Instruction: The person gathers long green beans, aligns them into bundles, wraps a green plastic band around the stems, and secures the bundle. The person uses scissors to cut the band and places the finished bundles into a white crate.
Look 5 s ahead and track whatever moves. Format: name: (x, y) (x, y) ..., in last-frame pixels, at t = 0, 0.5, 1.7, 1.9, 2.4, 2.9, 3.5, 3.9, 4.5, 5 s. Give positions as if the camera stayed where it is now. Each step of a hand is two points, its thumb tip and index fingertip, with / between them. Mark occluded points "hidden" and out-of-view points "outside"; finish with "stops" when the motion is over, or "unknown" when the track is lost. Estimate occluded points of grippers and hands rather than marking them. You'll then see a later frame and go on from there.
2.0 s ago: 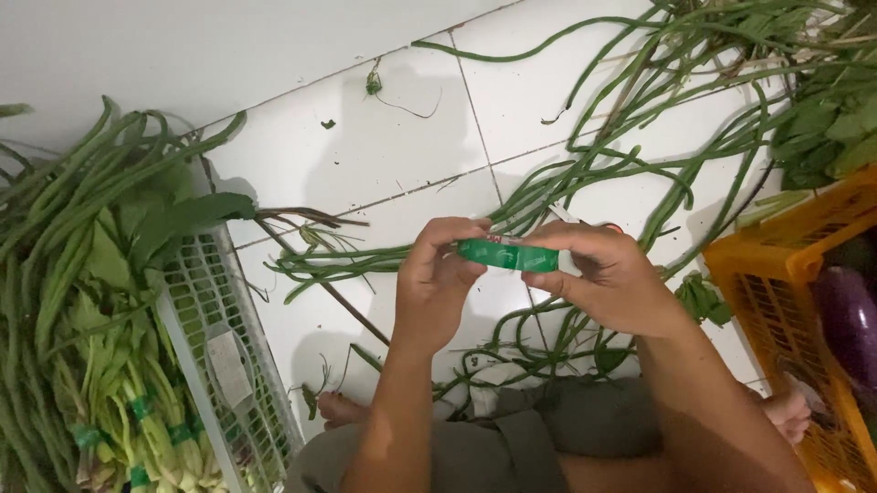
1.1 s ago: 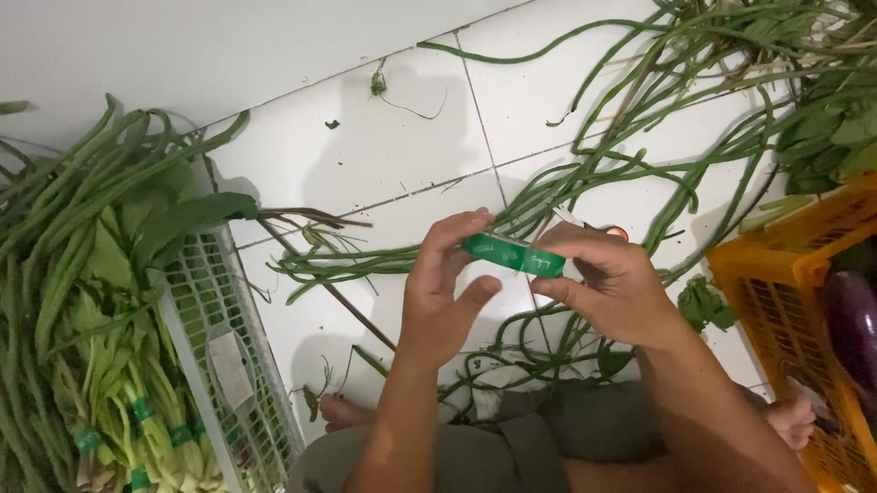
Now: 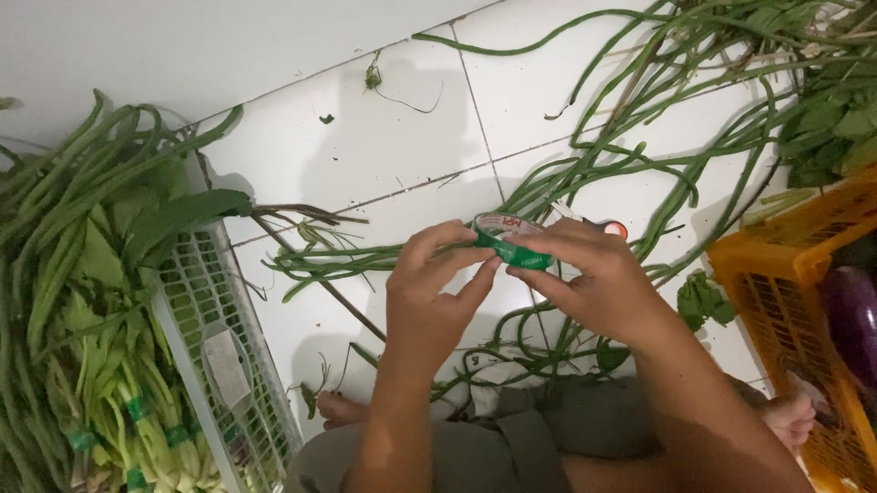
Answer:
green tape roll: (511, 242) (513, 244) (535, 297) (521, 290) (545, 274) (546, 274) (548, 274) (549, 274) (542, 260) (533, 276)
bundle of long green beans: (532, 196) (532, 196) (532, 196) (532, 196) (487, 210) (488, 193) (541, 169) (495, 153) (514, 156) (508, 160)
left hand: (496, 260)/(492, 250) (487, 256)/(486, 259) (503, 266)/(509, 270) (463, 246)/(470, 229) (369, 271)/(369, 252) (376, 266)/(372, 262) (520, 262)/(530, 285) (465, 241)/(486, 227) (498, 262)/(502, 228) (486, 269)/(506, 242)
right hand: (522, 273)/(513, 239) (515, 269)/(504, 245) (523, 275)/(496, 278) (520, 269)/(499, 272) (542, 247)/(531, 241) (519, 303)/(508, 311) (552, 209)/(542, 203) (536, 268)/(530, 278) (534, 242)/(525, 248) (521, 261)/(518, 268)

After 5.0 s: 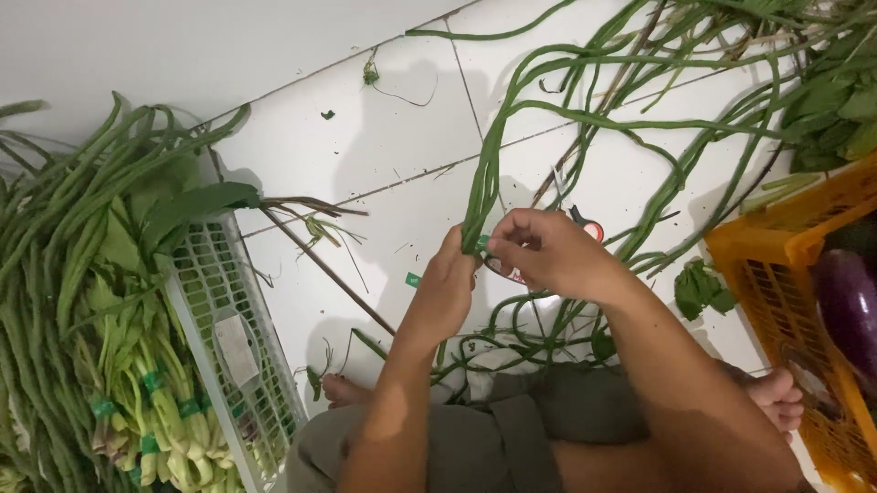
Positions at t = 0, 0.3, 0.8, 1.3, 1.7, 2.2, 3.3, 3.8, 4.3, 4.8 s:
green tape roll: (510, 263) (511, 260) (508, 259) (504, 265) hidden hidden (488, 219) (499, 225) hidden hidden
bundle of long green beans: (491, 151) (484, 148) (489, 149) (493, 149) (506, 149) (516, 148) (527, 149) (515, 140) (508, 141) (514, 147)
left hand: (462, 256)/(487, 231) (460, 249)/(464, 206) (465, 251)/(456, 212) (468, 240)/(473, 205) (459, 240)/(479, 214) (452, 236)/(462, 243) (478, 244)/(475, 231) (466, 236)/(462, 206) (458, 232)/(476, 250) (450, 229)/(478, 266)
right hand: (498, 248)/(497, 255) (492, 248)/(491, 255) (498, 247)/(495, 254) (488, 247)/(488, 251) (471, 234)/(489, 256) (472, 241)/(491, 298) (487, 235)/(517, 272) (487, 226)/(480, 217) (485, 226)/(486, 257) (487, 230)/(485, 276)

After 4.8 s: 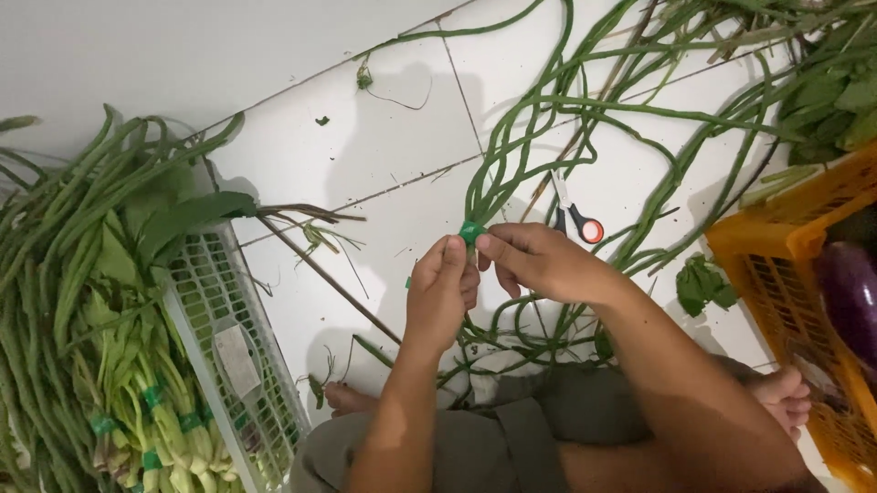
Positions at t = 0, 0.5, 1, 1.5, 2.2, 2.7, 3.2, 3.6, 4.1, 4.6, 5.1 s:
bundle of long green beans: (511, 148) (519, 148) (514, 146) (509, 149) (520, 151) (528, 154) (524, 160) (496, 154) (537, 164) (519, 167) (541, 170)
left hand: (448, 232)/(477, 268) (449, 226)/(478, 275) (464, 234)/(470, 238) (456, 232)/(467, 238) (457, 238)/(472, 248) (454, 233)/(470, 249) (458, 235)/(479, 276) (437, 229)/(467, 285) (456, 247)/(482, 309) (457, 251)/(495, 309) (470, 269)/(495, 333)
right hand: (486, 232)/(485, 279) (486, 241)/(495, 274) (479, 234)/(496, 270) (484, 231)/(496, 263) (483, 241)/(478, 249) (475, 236)/(478, 224) (469, 237)/(487, 238) (484, 246)/(494, 271) (514, 267)/(534, 302) (523, 262)/(535, 299) (524, 290)/(536, 310)

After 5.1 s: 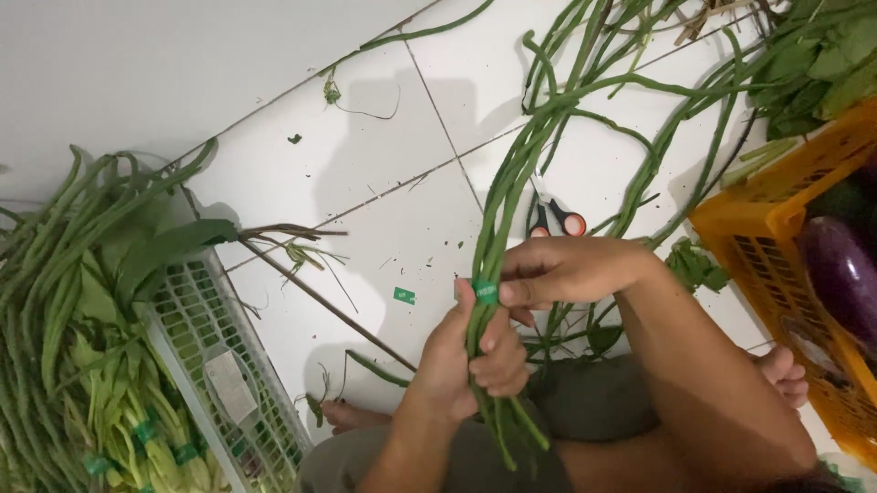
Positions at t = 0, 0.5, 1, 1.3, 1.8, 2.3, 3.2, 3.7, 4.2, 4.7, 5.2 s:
green tape roll: hidden (458, 283) (477, 235) (490, 253) (489, 258) (463, 258) (439, 274) (436, 284) (439, 304) (448, 320) (437, 304)
bundle of long green beans: (515, 171) (489, 178) (513, 152) (498, 142) (456, 146) (444, 154) (433, 154) (435, 162) (483, 174) (511, 182) (482, 172)
black and orange scissors: (548, 207) (548, 207) (548, 207) (548, 207) (548, 207) (548, 207) (546, 206) (543, 210) (513, 272) (502, 281) (505, 294)
left hand: (451, 278)/(480, 342) (494, 292)/(510, 344) (472, 266)/(453, 252) (452, 251)/(450, 247) (437, 243)/(454, 254) (457, 256)/(453, 260) (416, 247)/(420, 256) (413, 249)/(421, 259) (429, 272)/(434, 258) (444, 272)/(457, 269) (427, 256)/(436, 260)
right hand: (507, 296)/(523, 314) (495, 299)/(455, 266) (477, 266)/(467, 243) (461, 257)/(464, 261) (464, 253)/(481, 271) (464, 252)/(479, 269) (570, 222)/(568, 197) (555, 238)/(560, 200) (549, 299)/(512, 268) (534, 298)/(508, 279) (535, 307)/(514, 291)

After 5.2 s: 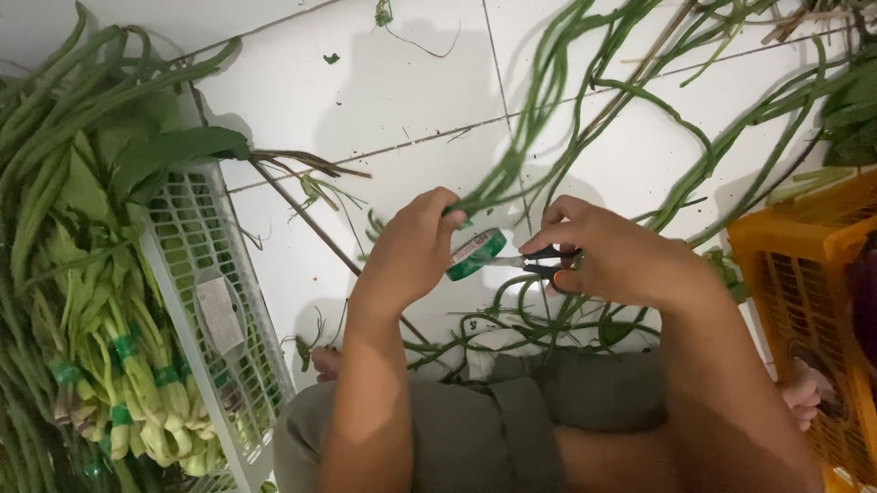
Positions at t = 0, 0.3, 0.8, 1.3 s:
green tape roll: (476, 255) (477, 255) (401, 298) (329, 361)
bundle of long green beans: (530, 130) (515, 105) (464, 82) (421, 334)
black and orange scissors: (532, 262) (532, 264) (522, 247) (480, 262)
left hand: (457, 209)/(461, 217) (463, 215)/(459, 211) (386, 200)/(394, 221) (381, 417)/(407, 400)
right hand: (558, 280)/(537, 262) (556, 290)/(537, 264) (542, 260)/(526, 235) (490, 259)/(456, 171)

